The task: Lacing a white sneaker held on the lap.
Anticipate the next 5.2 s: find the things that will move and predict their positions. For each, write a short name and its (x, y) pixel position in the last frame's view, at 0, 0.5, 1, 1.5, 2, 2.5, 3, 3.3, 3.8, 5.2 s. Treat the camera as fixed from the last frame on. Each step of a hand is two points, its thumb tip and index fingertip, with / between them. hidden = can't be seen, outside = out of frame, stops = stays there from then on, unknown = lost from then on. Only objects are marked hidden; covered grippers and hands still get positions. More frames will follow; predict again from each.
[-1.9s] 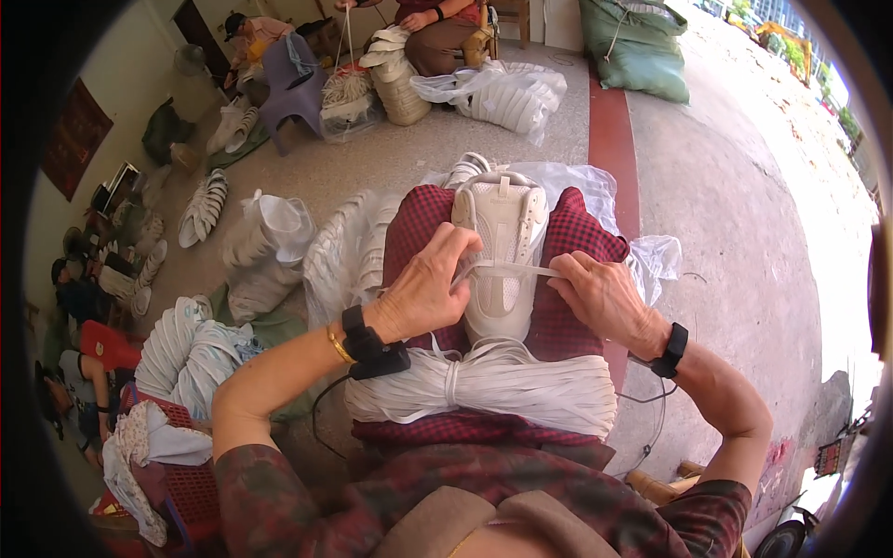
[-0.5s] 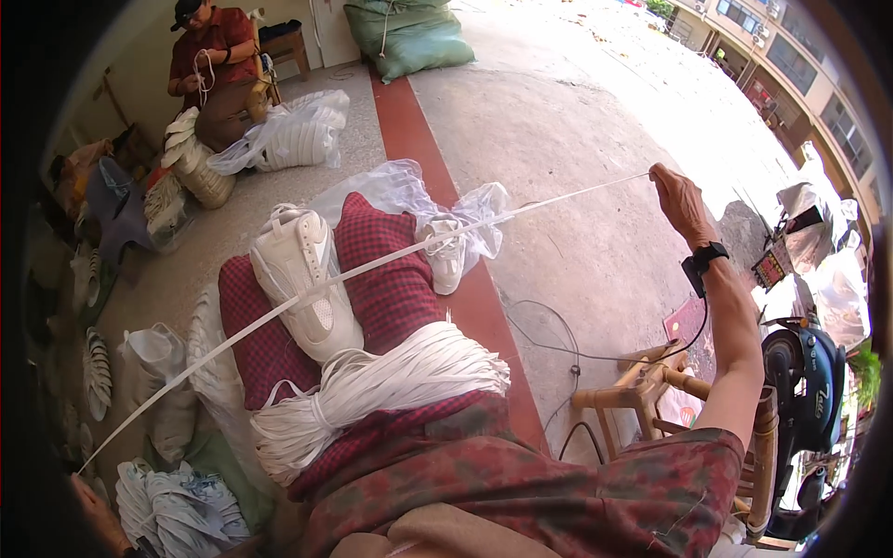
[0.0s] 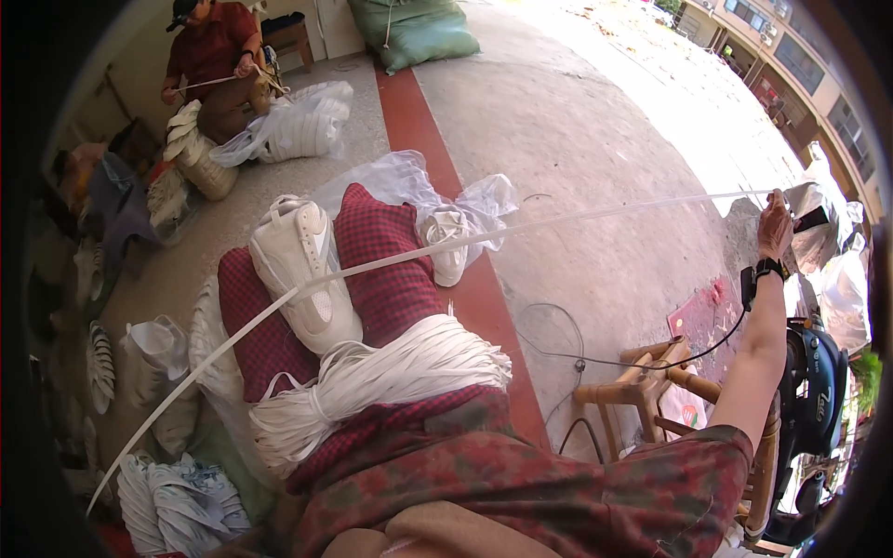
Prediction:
white shoelace: (310, 286) (204, 341) (323, 280) (323, 280) (327, 281) (330, 273) (361, 282) (373, 282) (373, 288) (365, 287)
white sneaker: (303, 273) (303, 273) (303, 273) (303, 273) (303, 273) (303, 273) (324, 274) stops
right hand: (772, 198)/(772, 199) (697, 140)/(694, 126) (363, 257)/(361, 253) (358, 262)/(356, 249) (362, 266)/(354, 252) (356, 261)/(348, 251) (344, 270)/(334, 257) (350, 278)/(346, 269) (355, 280)/(340, 270) (345, 268)/(345, 259)

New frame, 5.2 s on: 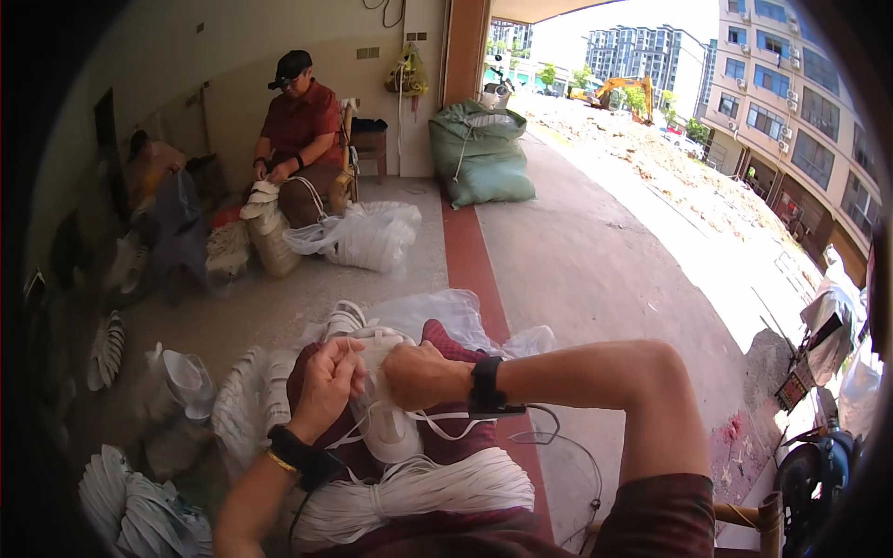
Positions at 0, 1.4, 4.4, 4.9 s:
white shoelace: (416, 414) (422, 411) (393, 397) (386, 397)
left hand: (354, 353)/(362, 350) (371, 358)/(382, 357) unknown
right hand: (400, 395)/(400, 387) (410, 382)/(417, 378) (435, 378)/(430, 368) (407, 329)/(399, 313)

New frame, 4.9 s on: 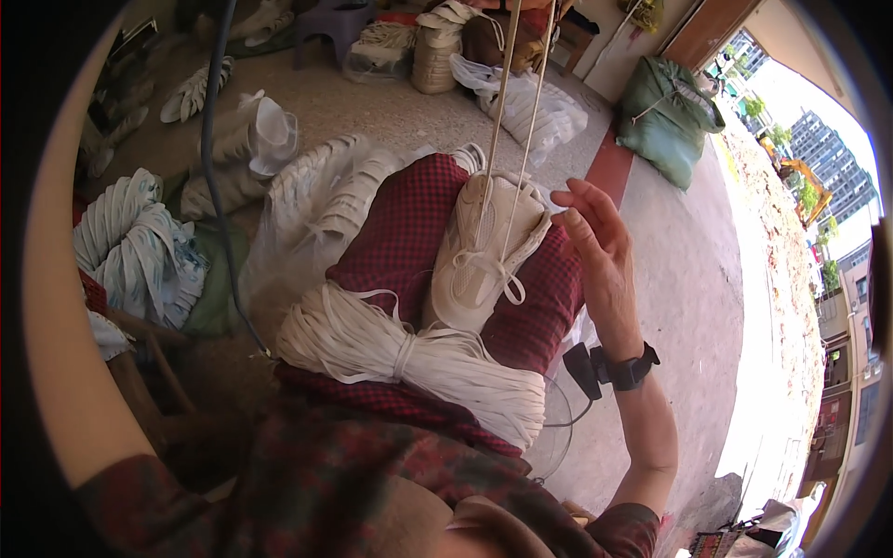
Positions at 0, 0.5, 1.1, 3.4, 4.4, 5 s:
white shoelace: (489, 256) (487, 251) (489, 262) (523, 210) (496, 209) (513, 210)
right hand: (573, 207)/(566, 187) (533, 151)/(522, 164) (513, 151)/(510, 165) (509, 269)/(506, 253) (517, 284)/(510, 273) (514, 284)/(505, 270)

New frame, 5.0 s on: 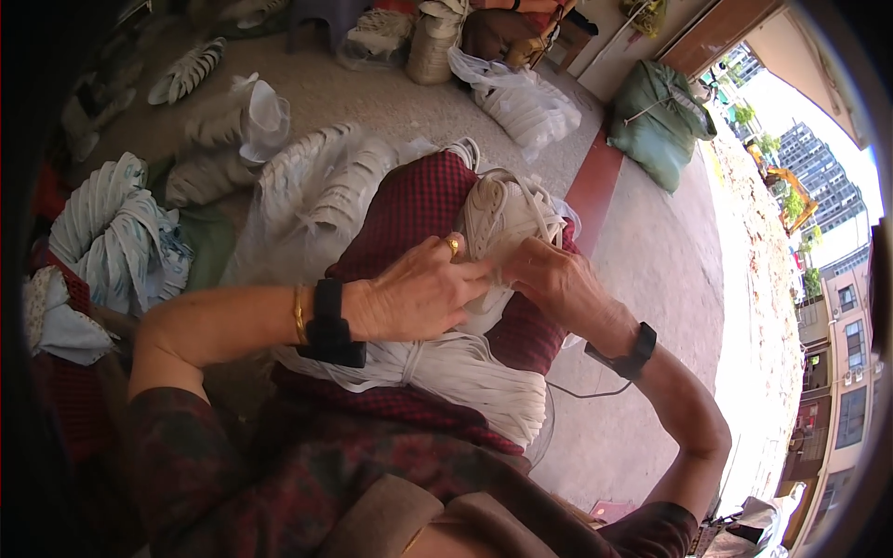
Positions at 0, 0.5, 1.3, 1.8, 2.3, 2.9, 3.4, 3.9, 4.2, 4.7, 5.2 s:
white shoelace: (522, 212) (525, 209) (527, 201) (509, 255) (498, 256) (497, 242) (522, 229) (543, 184) (517, 255) (506, 254) (491, 247)
left hand: (456, 318)/(484, 287) (457, 316)/(482, 284) (510, 297)/(504, 281) (490, 280)/(499, 276) (485, 280)/(494, 271) (477, 231)/(482, 212) (546, 180)/(543, 215) (576, 108)/(583, 127) (337, 44)/(350, 48) (302, 49)/(307, 54) (469, 234)/(456, 219)
right hand: (520, 285)/(512, 271) (517, 283)/(513, 270) (534, 263)/(533, 242) (526, 233)/(529, 230) (509, 221)/(509, 204) (541, 201)/(546, 194) (583, 201)/(573, 181) (513, 250)/(515, 234) (618, 312)/(637, 324) (759, 292)/(752, 294) (523, 259)/(527, 242)

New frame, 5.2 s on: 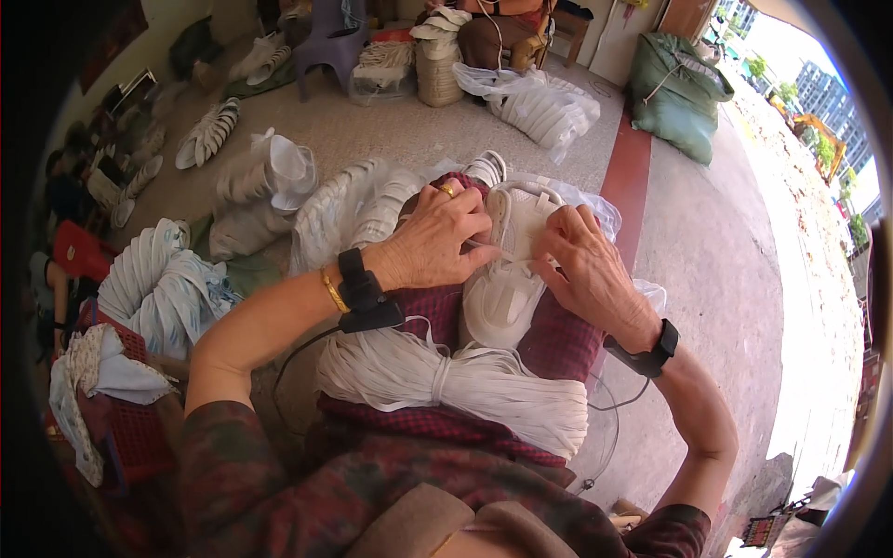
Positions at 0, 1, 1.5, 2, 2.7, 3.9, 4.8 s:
white shoelace: (511, 259) (515, 264) (516, 493) (516, 302) (506, 276) stops
left hand: (488, 250)/(473, 237) (323, 180)/(326, 174) unknown
right hand: (545, 267)/(545, 248) (663, 290)/(661, 284) (856, 385)/(860, 374) (734, 305)/(734, 296) (545, 274)/(551, 273) (538, 286)/(536, 252) (535, 265)/(548, 262)

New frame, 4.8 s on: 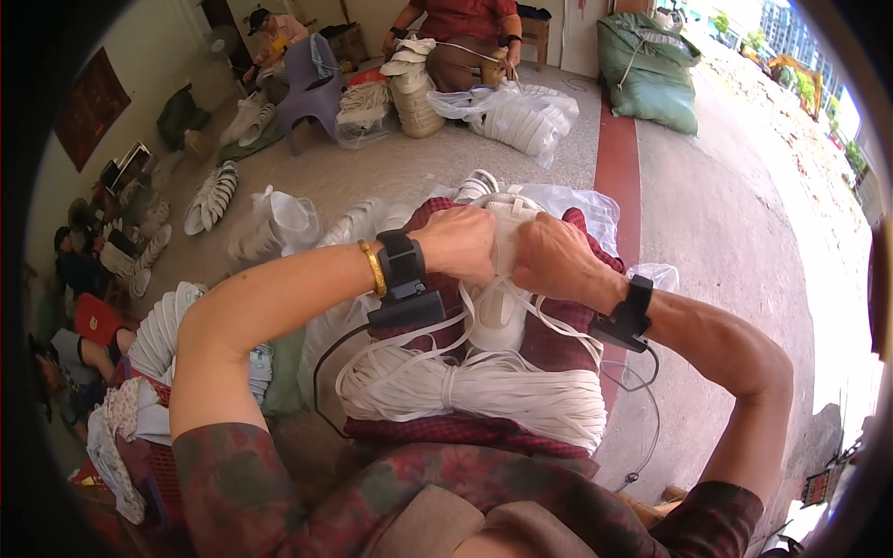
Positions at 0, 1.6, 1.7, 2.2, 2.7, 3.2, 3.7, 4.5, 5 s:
white shoelace: (500, 286) (513, 271) (512, 273) (500, 269) (510, 272) (508, 268) (513, 266) stops
left hand: (475, 261)/(470, 259) (508, 153)/(521, 180) (506, 147)/(522, 173) (233, 168)/(243, 164) (491, 292)/(480, 274) (479, 270)/(458, 265) (485, 279)/(483, 265) (482, 262)/(486, 251) (477, 275)/(473, 265)
right hand: (525, 268)/(538, 263) (532, 221)/(532, 220) (532, 242)/(533, 236) (749, 209)/(737, 214) (542, 259)/(553, 258) (595, 228)/(612, 251) (595, 253)/(595, 231) (546, 302)/(544, 282) (566, 272)/(553, 264)

